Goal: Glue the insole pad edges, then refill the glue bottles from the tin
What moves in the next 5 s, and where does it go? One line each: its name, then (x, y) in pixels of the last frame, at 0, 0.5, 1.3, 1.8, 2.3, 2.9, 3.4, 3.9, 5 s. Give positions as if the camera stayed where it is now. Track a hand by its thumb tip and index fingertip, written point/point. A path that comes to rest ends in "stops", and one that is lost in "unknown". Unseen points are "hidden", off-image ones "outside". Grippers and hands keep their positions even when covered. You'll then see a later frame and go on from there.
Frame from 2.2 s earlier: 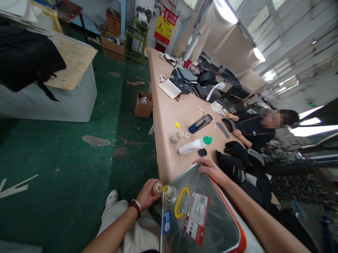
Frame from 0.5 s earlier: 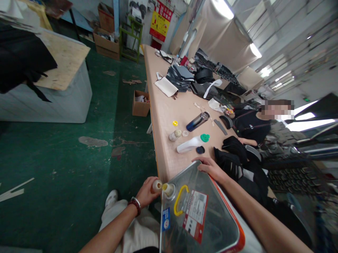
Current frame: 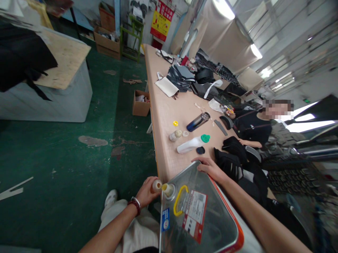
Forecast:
large metal glue tin with yellow handle: (198, 212) (196, 210) (195, 208) (195, 207) (196, 207) (199, 209) (198, 211) (198, 211) (208, 211)
right hand: (198, 168)/(192, 163) (197, 167)/(190, 162) (195, 166)/(189, 161) (196, 165)/(190, 161) (197, 165)/(191, 161) (199, 167)/(193, 162) (199, 168)/(192, 163) (199, 168)/(193, 163) (212, 173)/(204, 166)

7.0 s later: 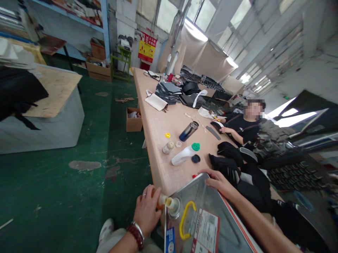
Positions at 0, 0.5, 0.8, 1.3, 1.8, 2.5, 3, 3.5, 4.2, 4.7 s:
large metal glue tin with yellow handle: (205, 223) (205, 220) (204, 219) (207, 222) (213, 223) (230, 217) (235, 212) (239, 199) (257, 233) (237, 240)
small plastic glue bottle: (159, 200) (160, 196) (159, 200) (156, 201) (138, 139) (177, 174) (178, 178) stops
small plastic glue bottle: (168, 148) (168, 148) (168, 148) (168, 148) (168, 148) (168, 148) (168, 148) (170, 146) (159, 187) (153, 216)
left hand: (155, 209)/(161, 190) (157, 202)/(162, 187) (155, 207)/(162, 191) (155, 208)/(159, 191) (149, 146)/(144, 134) (183, 180)/(183, 169) (177, 184)/(180, 172) (174, 149)/(170, 142) (168, 191)/(161, 178) (163, 221)/(156, 203)
right hand: (206, 182)/(199, 176) (207, 182)/(199, 175) (206, 181)/(198, 174) (207, 181)/(199, 174) (213, 184)/(203, 176) (237, 194)/(225, 182) (246, 192)/(233, 181) (254, 198)/(242, 186) (257, 198)/(240, 185) (232, 195)/(219, 185)

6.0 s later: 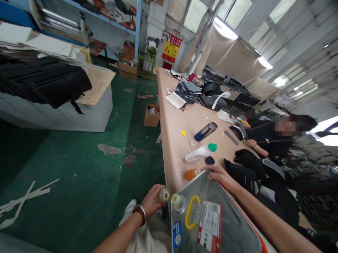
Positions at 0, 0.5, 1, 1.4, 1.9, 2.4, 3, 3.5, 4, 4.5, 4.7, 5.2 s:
large metal glue tin with yellow handle: (210, 218) (205, 216) (202, 214) (204, 216) (202, 213) (201, 212) (200, 213) (200, 211) stops
right hand: (209, 177)/(202, 172) (203, 175)/(197, 171) (200, 173)/(195, 171) stops

